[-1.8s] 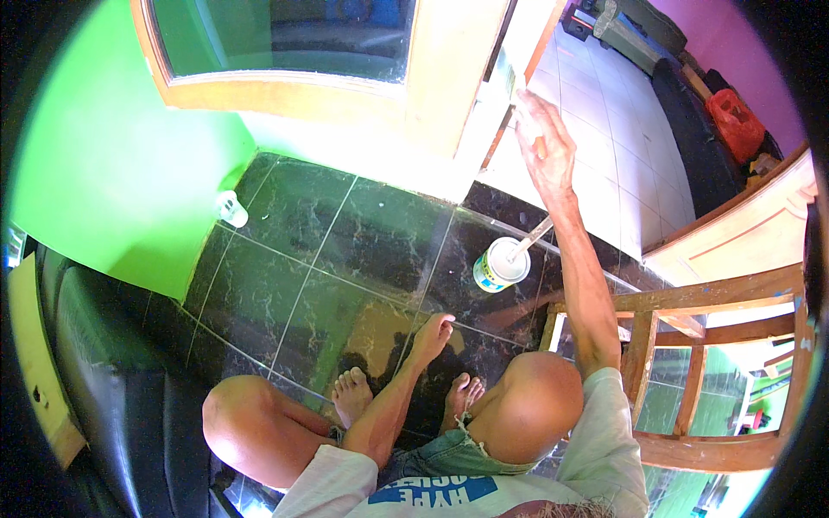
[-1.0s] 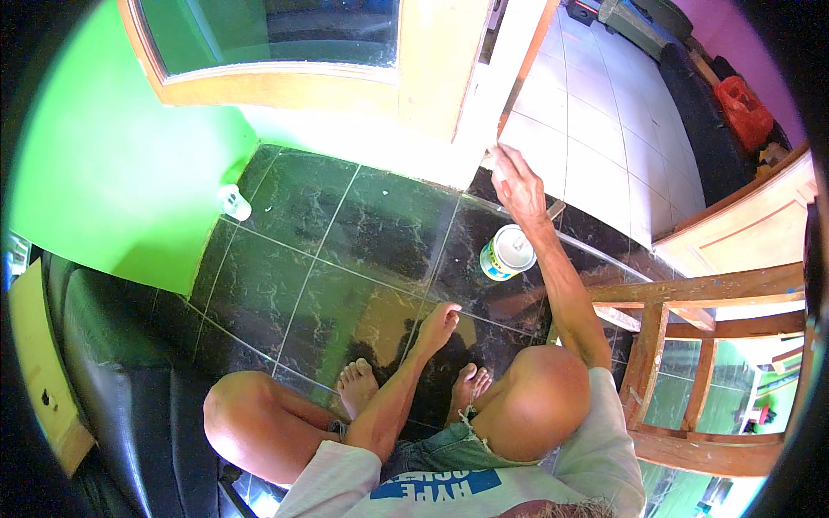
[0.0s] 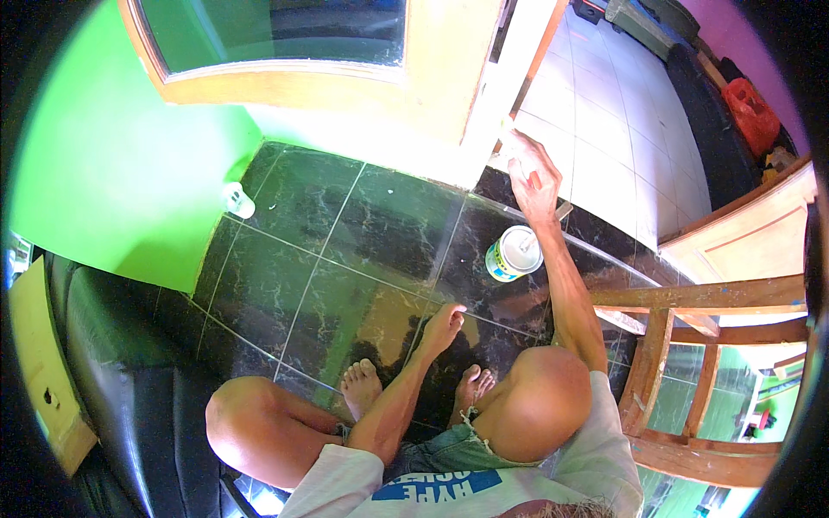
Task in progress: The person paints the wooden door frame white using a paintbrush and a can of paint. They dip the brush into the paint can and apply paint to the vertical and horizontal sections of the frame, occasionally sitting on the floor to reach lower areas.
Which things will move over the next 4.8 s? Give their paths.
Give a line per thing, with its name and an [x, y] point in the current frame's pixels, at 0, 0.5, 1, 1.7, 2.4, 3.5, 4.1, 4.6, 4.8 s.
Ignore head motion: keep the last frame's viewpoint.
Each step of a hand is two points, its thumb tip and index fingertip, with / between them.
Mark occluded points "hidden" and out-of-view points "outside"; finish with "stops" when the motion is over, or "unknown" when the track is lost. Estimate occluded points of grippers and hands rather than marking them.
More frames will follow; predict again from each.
paintbrush with red-tipped wooden handle: [510, 137] [512, 133] [505, 138] [522, 124] [508, 145] [508, 215] [520, 161] [520, 148] [518, 158]
right hand: [517, 158]/[515, 132] [512, 156]/[515, 132] [506, 161]/[510, 137] [522, 149]/[526, 124] [513, 165]/[514, 143] [500, 241]/[497, 221] [528, 176]/[529, 163] [525, 159]/[528, 146] [527, 171]/[529, 161]

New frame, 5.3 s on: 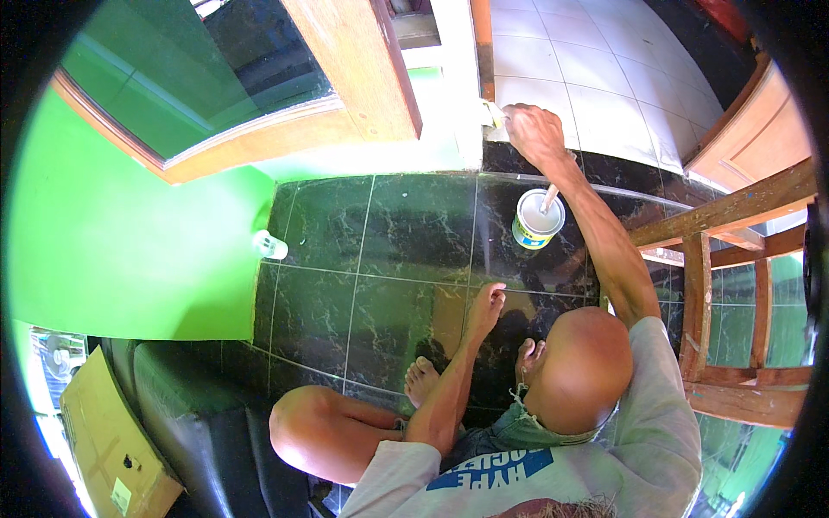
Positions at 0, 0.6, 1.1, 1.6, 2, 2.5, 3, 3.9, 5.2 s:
paintbrush with red-tipped wooden handle: [499, 118] [500, 110] [505, 127] [504, 137] [501, 141] [498, 141] [498, 157] [493, 160] [495, 133]
right hand: [512, 122]/[513, 119] [514, 117]/[515, 117] [518, 132]/[521, 132] [516, 136]/[518, 137] [512, 143]/[512, 143] [507, 149]/[508, 145] [511, 163]/[512, 163] [500, 169]/[504, 160] [501, 144]/[502, 129]

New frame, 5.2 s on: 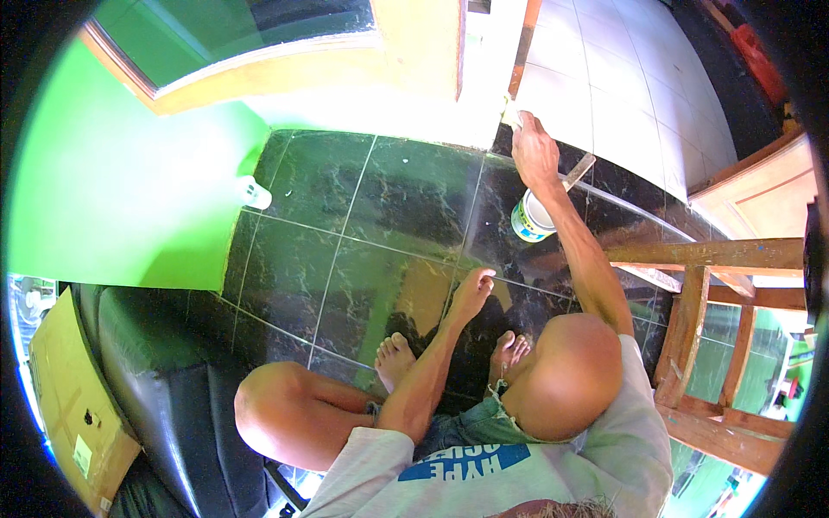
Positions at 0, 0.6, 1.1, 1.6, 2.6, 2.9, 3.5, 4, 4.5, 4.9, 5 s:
paintbrush with red-tipped wooden handle: [514, 117] [522, 107] [527, 91] [518, 118] [513, 114] [518, 117] [515, 144] [514, 157] [511, 145] [515, 115] [520, 106]
right hand: [518, 128]/[522, 114] [528, 129]/[533, 113] [533, 111]/[538, 98] [521, 134]/[527, 121] [517, 134]/[521, 116] [524, 133]/[527, 119] [521, 156]/[528, 137] [533, 167]/[510, 148] [506, 153]/[502, 140] [515, 118]/[505, 105] [518, 111]/[509, 97]

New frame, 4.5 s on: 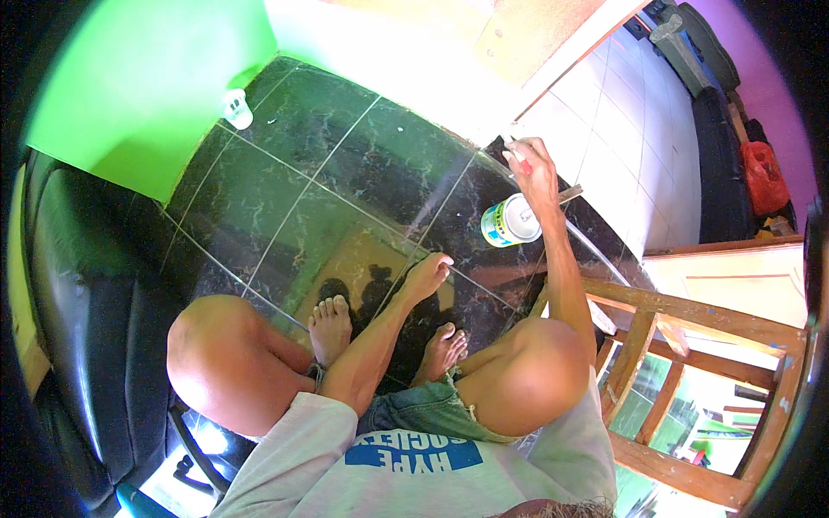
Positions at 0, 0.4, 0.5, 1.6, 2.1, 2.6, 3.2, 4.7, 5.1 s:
paintbrush with red-tipped wooden handle: [516, 152] [530, 128] [539, 121] [512, 141] [507, 141] [505, 151] [498, 142] [515, 141] [513, 169]
right hand: [509, 156]/[509, 144] [529, 129]/[525, 115] [536, 124]/[533, 109] [510, 149]/[505, 135] [511, 147]/[506, 132] [506, 160]/[500, 149] [499, 148]/[494, 139] [513, 145]/[512, 131] [527, 177]/[522, 167]

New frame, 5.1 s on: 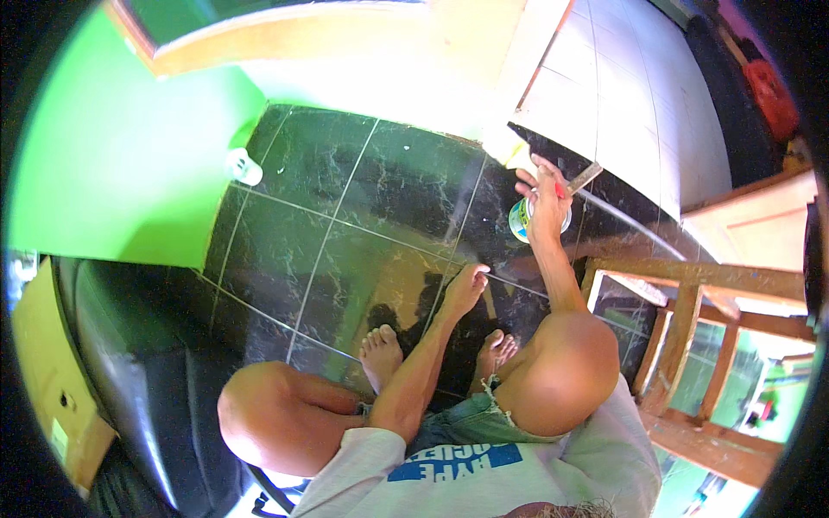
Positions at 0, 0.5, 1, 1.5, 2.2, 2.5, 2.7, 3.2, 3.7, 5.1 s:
paintbrush with red-tipped wooden handle: [527, 163] [498, 205] [477, 200] [518, 151] [515, 141] [509, 141] [509, 139] [509, 142] [511, 156] [529, 116]
right hand: [543, 168]/[536, 158] [525, 236]/[509, 223] [507, 229]/[492, 217] [524, 169]/[528, 161] [517, 151]/[522, 150] [507, 150]/[515, 152] [504, 150]/[514, 152] [506, 150]/[514, 153] [512, 166]/[520, 166] [533, 129]/[523, 103]

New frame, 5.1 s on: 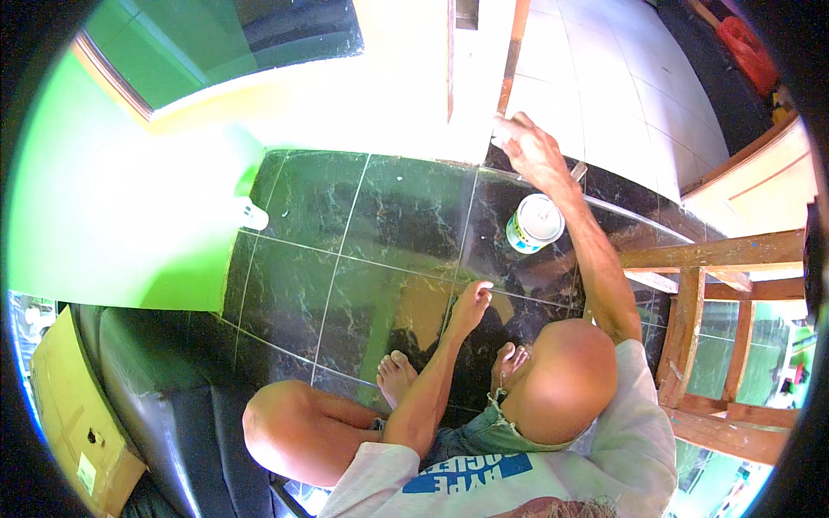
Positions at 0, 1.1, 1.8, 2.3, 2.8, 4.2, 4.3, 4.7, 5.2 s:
paintbrush with red-tipped wooden handle: [504, 131] outside [551, 64] [535, 30] [500, 23] [557, 18] outside [536, 57] [558, 13]
right hand: [510, 142]/[496, 118] outside [554, 70]/[548, 48] [525, 45]/[523, 19] [490, 52]/[492, 24] [561, 29]/[546, 13] outside [538, 84]/[527, 60] [561, 41]/[551, 21]

